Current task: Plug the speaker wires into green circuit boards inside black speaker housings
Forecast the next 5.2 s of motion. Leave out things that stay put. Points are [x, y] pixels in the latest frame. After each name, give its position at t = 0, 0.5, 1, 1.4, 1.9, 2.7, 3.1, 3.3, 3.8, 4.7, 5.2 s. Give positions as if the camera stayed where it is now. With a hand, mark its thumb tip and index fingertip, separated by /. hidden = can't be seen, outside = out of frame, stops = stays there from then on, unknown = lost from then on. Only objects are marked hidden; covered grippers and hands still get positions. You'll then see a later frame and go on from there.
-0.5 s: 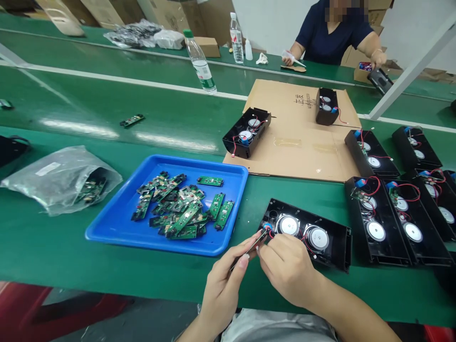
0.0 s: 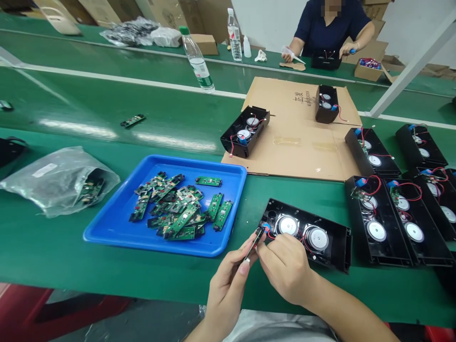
green circuit board: [250, 248] [250, 252] [274, 251] [283, 241] [292, 235] [293, 242] [293, 233] [294, 231] [292, 239] stops
left hand: [244, 264]/[251, 249] [252, 258]/[249, 234] [287, 256]/[279, 242] [292, 247]/[285, 230] [299, 241]/[296, 225] [294, 244]/[303, 237] [296, 239]/[296, 224] [298, 237]/[297, 222] [289, 244]/[298, 233] [289, 240]/[297, 230] [290, 242]/[299, 233]
right hand: [263, 255]/[253, 252] [282, 241]/[271, 243] [302, 240]/[299, 246] [319, 228]/[314, 225] [307, 237]/[301, 246] [300, 239]/[300, 249] [313, 251]/[304, 254] [306, 250]/[306, 255] [306, 242]/[305, 246] [300, 239]/[296, 247] [298, 237]/[292, 236]

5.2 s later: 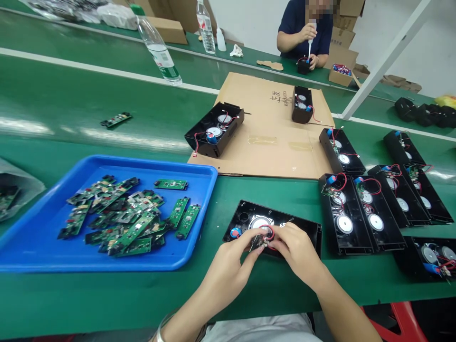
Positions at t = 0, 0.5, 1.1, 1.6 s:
black speaker housing: [272, 230] [274, 234] [270, 239] [380, 114]
green circuit board: [258, 241] [258, 244] [248, 270] hidden
left hand: [259, 245]/[270, 234] [259, 247]/[267, 236] [245, 275]/[250, 251] unknown
right hand: [270, 238]/[264, 238] [285, 244]/[280, 223] [291, 280]/[287, 223] [372, 148]/[402, 118]

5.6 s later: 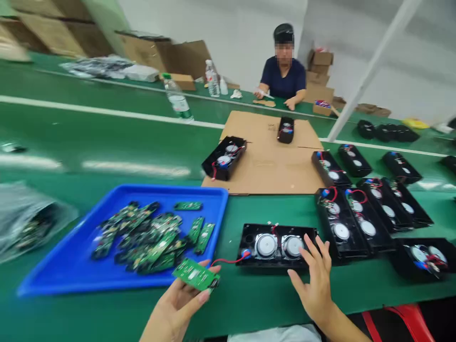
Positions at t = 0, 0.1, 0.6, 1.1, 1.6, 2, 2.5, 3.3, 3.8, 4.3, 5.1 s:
green circuit board: [196, 275] [195, 280] [171, 279] [226, 258] [224, 268] [219, 268] [222, 262] [230, 278] [254, 264] [261, 252] [262, 252]
left hand: [211, 288]/[206, 267] [211, 286]/[205, 267] [193, 279]/[188, 263] [226, 264]/[224, 262] [225, 273]/[234, 257] [224, 268]/[229, 269] [223, 268]/[230, 268] [236, 278]/[231, 264] [257, 268]/[256, 254] [263, 259]/[263, 242] [261, 257]/[268, 243]
right hand: [291, 266]/[294, 251] [276, 265]/[274, 251] [235, 243]/[225, 247] [233, 252]/[229, 263] [237, 256]/[230, 260] [235, 260]/[224, 261] [230, 262]/[225, 267] [260, 243]/[258, 245] [284, 236]/[279, 242] [275, 247]/[272, 260] [274, 248]/[274, 264]

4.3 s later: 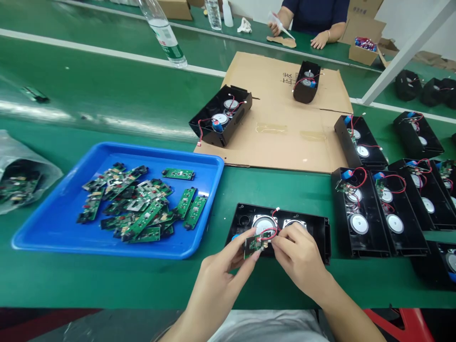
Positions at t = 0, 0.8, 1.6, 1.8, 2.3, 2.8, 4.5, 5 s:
black speaker housing: [280, 234] [280, 234] [280, 234] [280, 234] [280, 234] [280, 234] [280, 234] [271, 237]
left hand: [258, 253]/[261, 230] [256, 250]/[267, 234] [254, 253]/[268, 241] [254, 252]/[265, 241] [252, 257]/[258, 242] [262, 244]/[267, 230] unknown
right hand: [275, 239]/[270, 251] [274, 240]/[272, 258] [269, 240]/[261, 239] [268, 240]/[262, 242] [292, 223]/[285, 229] [282, 248]/[276, 256] [253, 239]/[262, 225] [288, 272]/[280, 215]

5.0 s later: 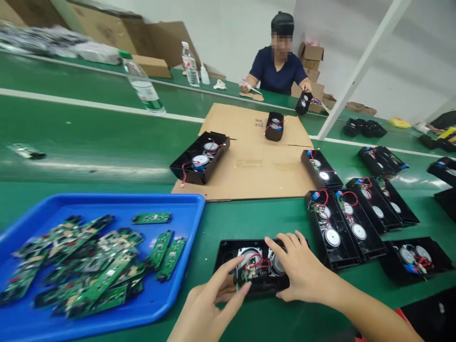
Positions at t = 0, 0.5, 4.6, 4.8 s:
black speaker housing: [256, 267] [339, 159] [325, 162] [325, 162]
green circuit board: [248, 270] [350, 142] hidden hidden
black speaker housing: [274, 126] [274, 126] [264, 260] [264, 259]
green circuit board: hidden hidden [106, 303] [132, 308]
left hand: [244, 289]/[248, 260] [248, 159]/[245, 161] [99, 329]/[112, 291] [137, 328]/[147, 298]
right hand: [277, 301]/[263, 242] [342, 169]/[352, 155] [203, 281]/[202, 257] [220, 263]/[210, 260]

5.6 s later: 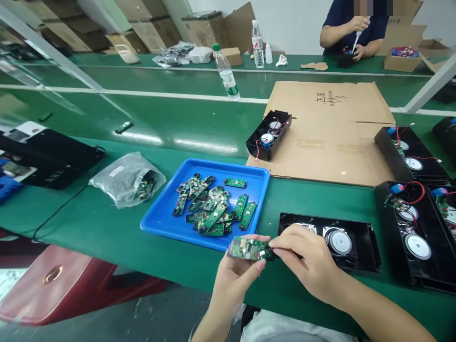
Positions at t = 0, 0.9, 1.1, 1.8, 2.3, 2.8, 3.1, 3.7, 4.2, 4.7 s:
green circuit board: [251, 250] [260, 245] [258, 247] [267, 265] [301, 260] [309, 248] [318, 251] [316, 259] [306, 262] [305, 251]
left hand: [265, 258]/[257, 240] [255, 260]/[258, 236] [252, 259]/[254, 241] [268, 274]/[264, 240] [308, 268]/[302, 243] [316, 258]/[311, 227] [319, 264]/[321, 233] [313, 264]/[328, 248] [312, 268]/[316, 254] [314, 257]/[309, 245]
right hand: [277, 249]/[265, 251] [267, 252]/[268, 269] [266, 257]/[266, 271] [332, 257]/[312, 263] [322, 252]/[321, 260] [323, 256]/[324, 271] [326, 255]/[326, 272] [326, 252]/[320, 248] [315, 253]/[310, 240] [326, 242]/[324, 244]

